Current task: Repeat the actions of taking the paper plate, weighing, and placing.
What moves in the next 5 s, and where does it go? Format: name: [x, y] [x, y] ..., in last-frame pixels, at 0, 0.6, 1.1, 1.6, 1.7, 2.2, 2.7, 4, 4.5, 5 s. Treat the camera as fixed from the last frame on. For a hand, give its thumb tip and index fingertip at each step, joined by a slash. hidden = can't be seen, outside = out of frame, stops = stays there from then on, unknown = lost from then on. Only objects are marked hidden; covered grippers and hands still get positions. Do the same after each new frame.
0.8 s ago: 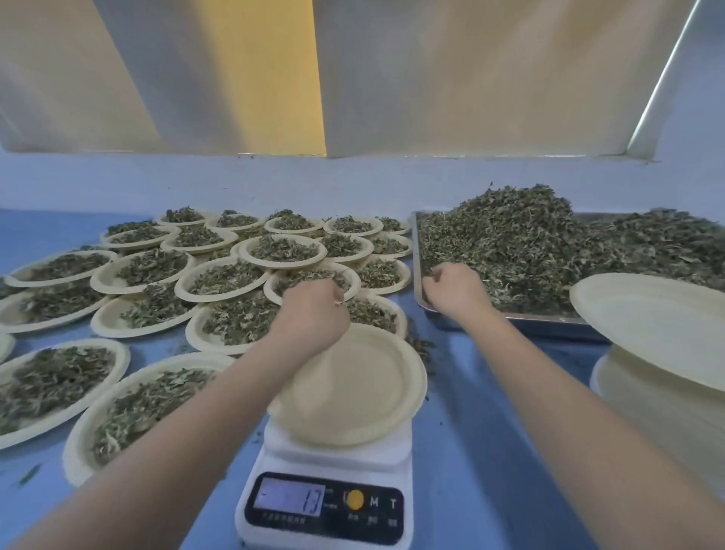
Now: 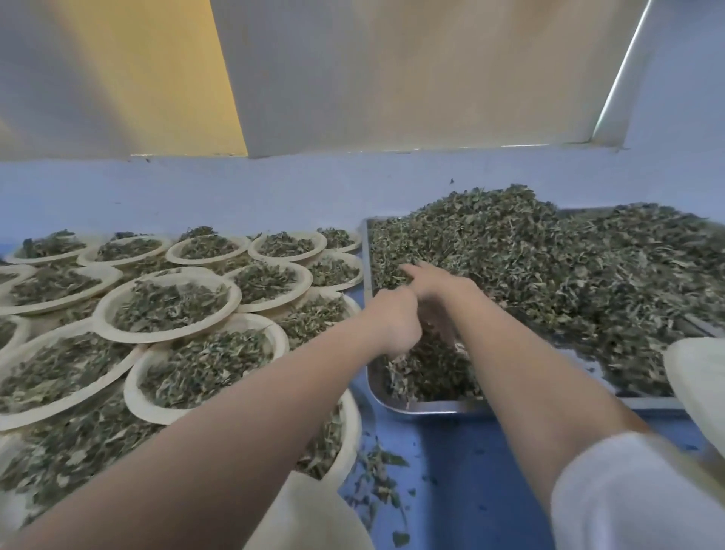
handful of dried green leaves: [428, 366] [448, 370] [419, 345] [423, 358] [424, 355] [282, 434] outside stops
left hand: [400, 314]/[404, 310] [400, 332]/[404, 309] [376, 351]/[385, 328] [371, 353]/[381, 317] [369, 354]/[391, 342] [199, 337]/[225, 355] [6, 523]/[63, 526] [107, 537]/[132, 452] [224, 396]/[238, 340] [228, 389]/[247, 343]
right hand: [405, 296]/[400, 261] [403, 349]/[392, 329] [380, 372]/[391, 390] [420, 282]/[433, 293] [433, 259]/[438, 281] [276, 309]/[282, 320] unknown

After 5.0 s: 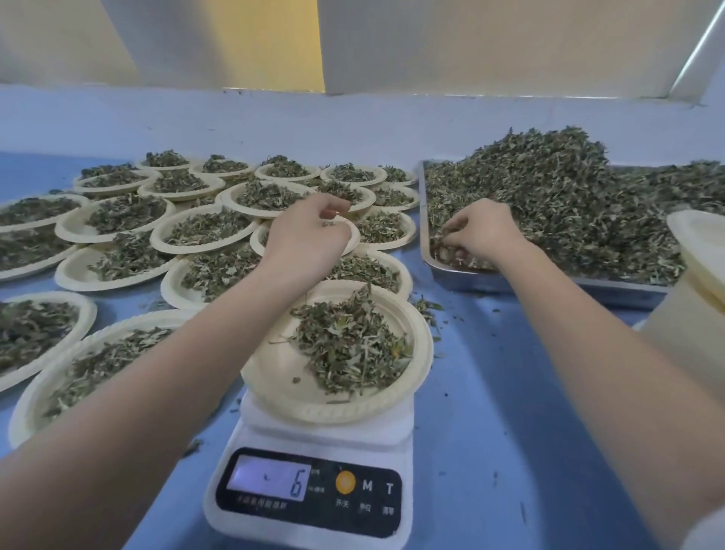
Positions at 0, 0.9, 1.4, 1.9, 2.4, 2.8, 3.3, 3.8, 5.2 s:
beige paper plate: [336, 353] [336, 353] [336, 353] [336, 353] [336, 353] [336, 353] [336, 353] [336, 353] [207, 229]
handful of dried green leaves: [350, 345] [350, 345] [350, 345] [350, 345] [350, 345] [350, 345] [350, 345] [350, 345] [214, 222]
left hand: [340, 222]/[351, 199] [248, 278]/[261, 239] [249, 289]/[258, 260] [270, 266]/[272, 244] [287, 249]/[294, 225] [291, 250]/[300, 226] [267, 249]/[276, 226] [243, 275]/[248, 251] [111, 236]/[122, 201]
right hand: [447, 239]/[445, 234] [378, 265]/[361, 240] [386, 266]/[380, 243] [436, 250]/[440, 239] [433, 242]/[434, 237] [438, 250]/[438, 264] [424, 211]/[441, 247] [454, 213]/[468, 235] [268, 142]/[284, 149]

